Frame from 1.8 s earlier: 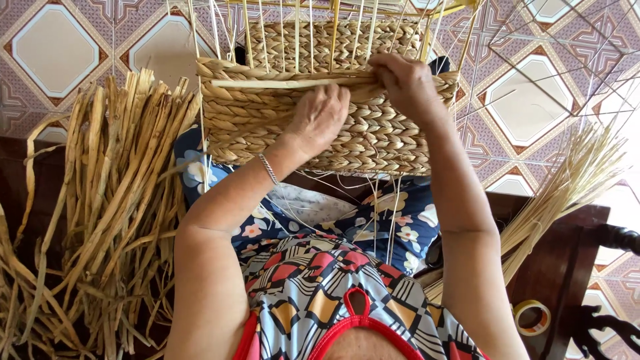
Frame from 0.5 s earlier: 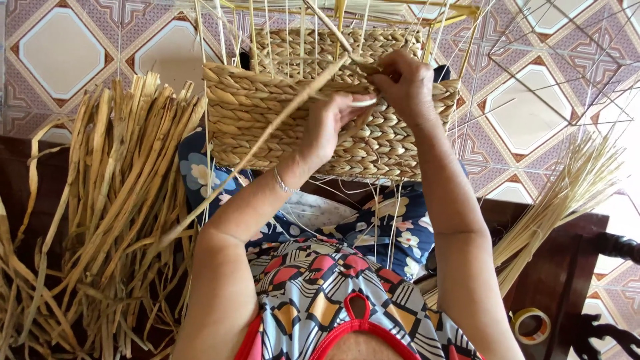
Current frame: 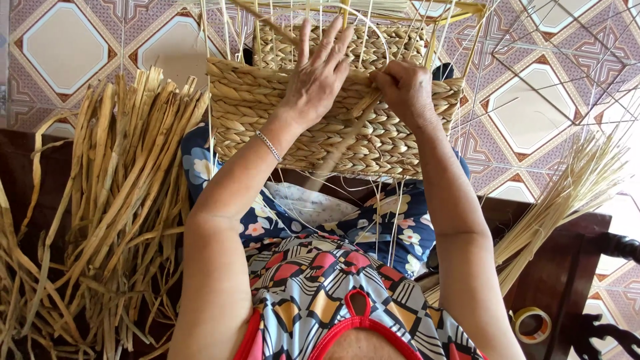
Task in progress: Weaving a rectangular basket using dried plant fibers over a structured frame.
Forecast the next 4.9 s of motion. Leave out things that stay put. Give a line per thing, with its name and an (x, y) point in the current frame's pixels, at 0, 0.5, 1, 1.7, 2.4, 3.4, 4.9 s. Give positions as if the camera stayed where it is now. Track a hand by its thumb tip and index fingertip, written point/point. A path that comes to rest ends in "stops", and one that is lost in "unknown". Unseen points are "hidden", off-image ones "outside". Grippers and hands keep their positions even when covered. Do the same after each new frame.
woven rectangular basket on frame: (334, 100) (337, 102) (341, 102) (335, 99) (338, 99) (342, 100) (349, 100)
dried fiber strand: (335, 155) (340, 100) (338, 97) (292, 76) (271, 78) (335, 121) (343, 90)
left hand: (334, 65)/(350, 55) (305, 119)/(300, 113) (294, 120)/(295, 101) (344, 133)/(339, 115) (361, 53)/(360, 51) (341, 66)/(339, 69) (348, 58)/(351, 48)
right hand: (375, 70)/(377, 80) (383, 67)/(383, 70) (402, 31)/(396, 35) (374, 68)/(370, 66) (382, 67)/(382, 72) (368, 63)/(376, 71) (374, 51)/(377, 40)

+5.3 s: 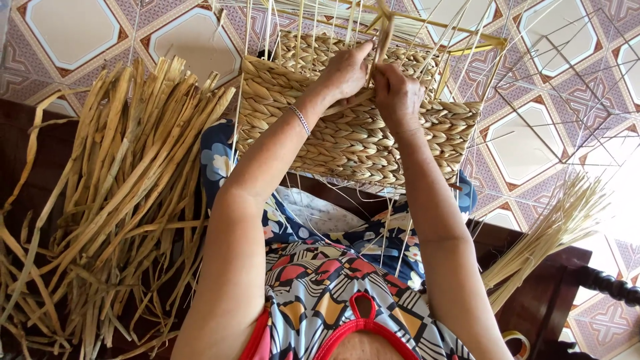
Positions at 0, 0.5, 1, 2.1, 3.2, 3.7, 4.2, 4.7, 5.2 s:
woven rectangular basket on frame: (358, 110) (355, 108) (353, 104) (358, 106) (359, 107) (355, 110) (346, 99) (351, 97) (355, 103)
dried fiber strand: (350, 102) (345, 106) (334, 110) (317, 83) (348, 32) (314, 130) (309, 129) (303, 131) (300, 130)
long dried fiber strand: hidden hidden hidden hidden hidden hidden hidden (144, 159) (164, 73)
left hand: (367, 65)/(373, 51) (361, 62)/(359, 64) (351, 74)/(349, 73) (274, 64)/(287, 72) (358, 53)/(357, 60) (342, 82)/(340, 67) (317, 80)/(299, 88) (197, 97)/(195, 96) (284, 45)/(277, 38)
right hand: (378, 66)/(379, 68) (379, 78)/(379, 63) (367, 77)/(371, 71) (362, 78)/(362, 75) (368, 83)/(362, 80) (358, 78)/(354, 77) (358, 73)/(359, 70) (362, 75)/(366, 72) (362, 74)/(365, 70)

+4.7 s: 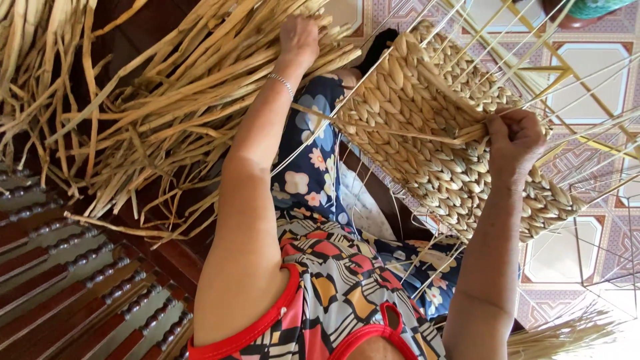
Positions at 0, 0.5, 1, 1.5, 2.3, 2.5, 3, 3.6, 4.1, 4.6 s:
woven rectangular basket on frame: (468, 128) (472, 136) (478, 136) (483, 138) (485, 143) (482, 141) (489, 146) (493, 148) (505, 152) (500, 146)
dried fiber strand: (400, 131) (404, 130) (436, 131) (335, 117) (506, 58) (516, 53) (482, 41) hidden hidden hidden
long dried fiber strand: (230, 65) (348, 8) (373, 44) (406, 41) (397, 48) (394, 58) (348, 102) (381, 128) (351, 101) (514, 40)
left hand: (312, 37)/(310, 35) (470, 50)/(472, 40) (493, 112)/(489, 106) (457, 141)/(456, 118) (485, 98)/(483, 101) (486, 82)/(488, 84) (484, 105)/(482, 110) (462, 78)/(465, 81) (455, 135)/(463, 113) (496, 91)/(500, 91)
right hand: (493, 115)/(500, 115) (498, 115)/(505, 114) (501, 122)/(507, 125) (515, 104)/(527, 92) (501, 110)/(502, 115) (501, 113)/(505, 120) (503, 106)/(512, 105) (508, 104)/(498, 117) (499, 94)/(501, 98) (506, 108)/(505, 107)

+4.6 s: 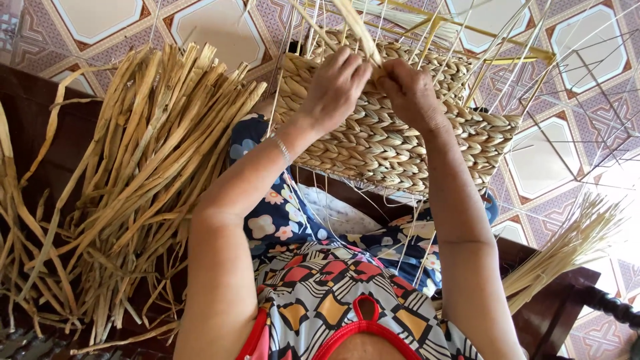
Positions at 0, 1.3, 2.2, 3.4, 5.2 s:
woven rectangular basket on frame: (395, 110) (398, 115) (399, 113) (392, 115) (370, 102)
long dried fiber strand: (350, 20) (341, 69) (274, 100) (314, 120) (327, 106)
left hand: (362, 67)/(365, 66) (340, 67)/(341, 47) (342, 85)/(340, 72) (339, 73)/(336, 54) unknown
right hand: (381, 76)/(381, 75) (378, 70)/(374, 76) (361, 86)/(358, 79) (354, 86)/(357, 82) (359, 68)/(360, 64)

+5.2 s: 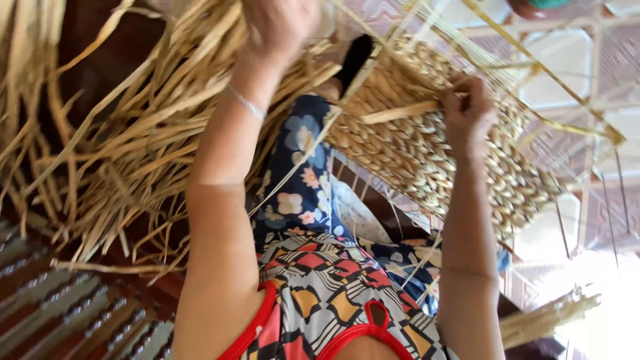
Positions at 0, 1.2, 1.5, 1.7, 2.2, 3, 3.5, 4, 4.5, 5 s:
woven rectangular basket on frame: (445, 125) (466, 135) (464, 130) (468, 131) (461, 132) (466, 139) (462, 141) (458, 143) (450, 139) (464, 141)
long dried fiber strand: (400, 112) (427, 107) (405, 111) (409, 95) (409, 17) (402, 32) outside (396, 109) stops
long dried fiber strand: hidden (353, 49) (344, 52) (349, 48) (347, 34) (319, 48) (387, 95) (305, 64) stops
right hand: (450, 89)/(454, 86) (461, 80)/(481, 61) (442, 88)/(434, 82) (442, 89)/(436, 78) (445, 85)/(446, 84) (451, 78)/(450, 75) (431, 84)/(430, 86) (475, 102)/(485, 87) (540, 186)/(539, 188) (567, 212)/(551, 206)

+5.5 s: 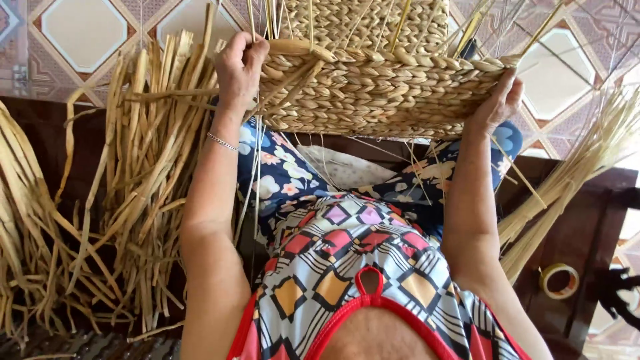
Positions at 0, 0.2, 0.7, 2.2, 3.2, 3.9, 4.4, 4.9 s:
long dried fiber strand: (195, 94) (195, 94) (195, 94) (195, 94) (199, 89) (194, 86) (214, 105) (225, 105)
left hand: (263, 41)/(261, 46) (262, 46)/(260, 52) (260, 41)/(260, 46) (256, 44)/(257, 47) (264, 48)/(258, 59) (258, 38)/(260, 27) (308, 17)/(305, 10) (294, 65)/(279, 33)
right hand: (513, 73)/(500, 78) (511, 73)/(498, 76) (500, 69)/(493, 74) (388, 82)/(388, 73) (329, 14)/(333, 26) (306, 47)/(300, 40) (323, 39)/(323, 41) (314, 33)/(315, 39)

